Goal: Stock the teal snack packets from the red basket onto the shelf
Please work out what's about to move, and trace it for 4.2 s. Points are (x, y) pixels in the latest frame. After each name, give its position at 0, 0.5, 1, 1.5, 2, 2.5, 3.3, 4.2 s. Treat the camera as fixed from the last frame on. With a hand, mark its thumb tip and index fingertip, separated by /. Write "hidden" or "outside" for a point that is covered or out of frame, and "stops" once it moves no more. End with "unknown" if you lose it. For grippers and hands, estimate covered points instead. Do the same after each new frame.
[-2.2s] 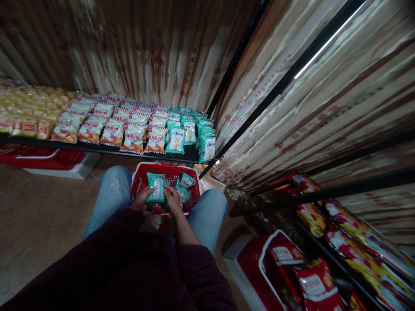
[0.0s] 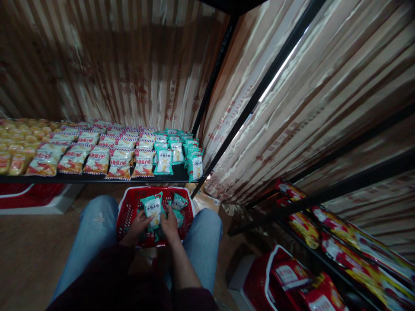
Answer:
teal snack packet: (152, 209) (166, 191) (176, 169) (178, 165) (180, 164) (180, 162) stops
left hand: (156, 216)/(150, 212) (168, 200)/(162, 194) (176, 175)/(168, 171) (178, 170)/(171, 166) (175, 167)/(173, 163) (173, 167)/(170, 162) (175, 168)/(174, 163) (153, 169)/(148, 159)
right hand: (163, 215)/(164, 206) (170, 201)/(176, 190) (183, 175)/(186, 166) (183, 173)/(185, 163) (176, 173)/(185, 162) (176, 170)/(184, 160) (177, 170)/(182, 160) (174, 165)/(181, 155)

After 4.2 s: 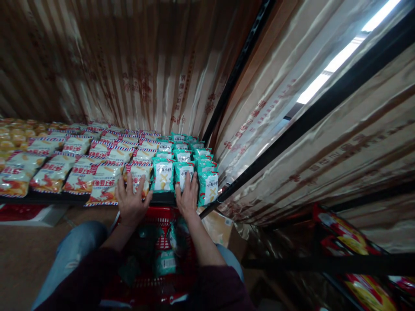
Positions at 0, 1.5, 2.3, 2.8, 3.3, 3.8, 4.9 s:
teal snack packet: (209, 187) (209, 187) (204, 186) (201, 189) (205, 178) stops
white and orange shrimp snack bag: (105, 187) (105, 187) (105, 187) (105, 187) (102, 180) (111, 170) (112, 174)
left hand: (151, 190)/(145, 177) (137, 202)/(137, 186) (129, 204)/(132, 188) (126, 204)/(128, 187) (114, 195)/(108, 178) (115, 181)/(109, 165) (122, 188)/(120, 173)
right hand: (179, 185)/(188, 172) (189, 178)/(184, 175) (196, 193)/(195, 189) (193, 202)/(187, 193) (128, 193)/(126, 177) (131, 182)/(133, 166) (139, 190)/(136, 175)

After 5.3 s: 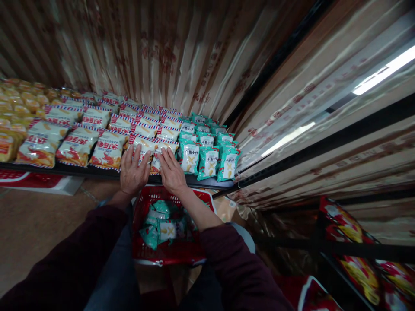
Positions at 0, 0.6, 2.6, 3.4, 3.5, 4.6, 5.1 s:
teal snack packet: hidden hidden (176, 233) (173, 234) (173, 236) (172, 223) (167, 225)
white and orange shrimp snack bag: (141, 151) (138, 154) (135, 157) stops
left hand: (149, 166)/(149, 152) (148, 173)/(145, 155) (173, 238)/(169, 232) (174, 222)/(171, 218) (175, 219)/(172, 217) (175, 219)/(172, 213) (169, 220)/(169, 217)
right hand: (161, 168)/(157, 154) (176, 192)/(170, 176) (182, 218)/(178, 222) (179, 217)/(177, 216) (179, 218)/(176, 215) (176, 227)/(176, 215) (180, 227)/(175, 222)

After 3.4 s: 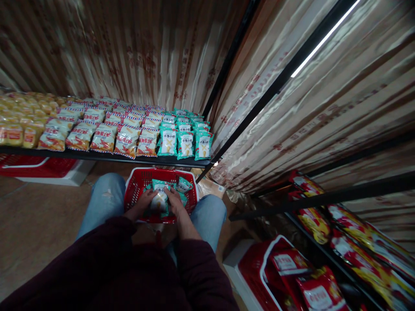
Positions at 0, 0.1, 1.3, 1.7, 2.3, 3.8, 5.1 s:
teal snack packet: (160, 201) (160, 201) (158, 192) (154, 194) (163, 191) (198, 156) (206, 145)
right hand: (164, 187)/(164, 190) (163, 187)/(163, 189) (161, 194)/(162, 187) (165, 195)/(162, 193) (160, 199)/(164, 190) (195, 171)/(200, 160) (201, 162)/(206, 152)

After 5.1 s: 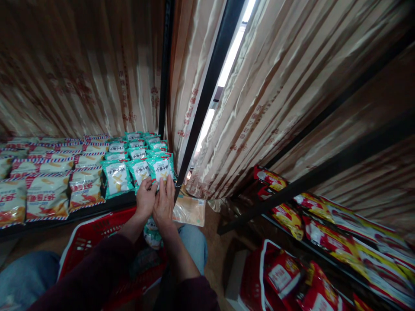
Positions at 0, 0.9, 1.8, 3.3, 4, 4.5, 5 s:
teal snack packet: hidden hidden hidden hidden (116, 241) (122, 246) (120, 247)
left hand: (157, 183)/(154, 179) (161, 179)/(159, 173) (161, 180)/(160, 172) (155, 186)/(155, 176) (105, 249)/(109, 246) (111, 245)/(113, 235) (109, 238)/(108, 238)
right hand: (159, 192)/(162, 178) (160, 190)/(167, 177) (162, 186)/(167, 173) (156, 193)/(159, 180) (130, 242)/(128, 229) (130, 240)/(130, 233) (131, 235)/(135, 230)

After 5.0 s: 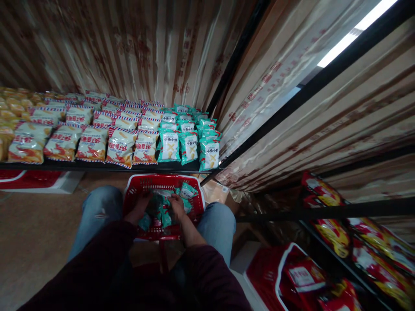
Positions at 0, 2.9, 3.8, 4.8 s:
teal snack packet: (161, 203) (143, 215) (155, 211) (178, 182)
left hand: (155, 194)/(152, 193) (143, 205)/(146, 202) (154, 211)/(155, 204) (180, 188)/(174, 179)
right hand: (169, 197)/(172, 195) (154, 229)/(147, 228) (160, 212)/(161, 206) (184, 189)/(184, 181)

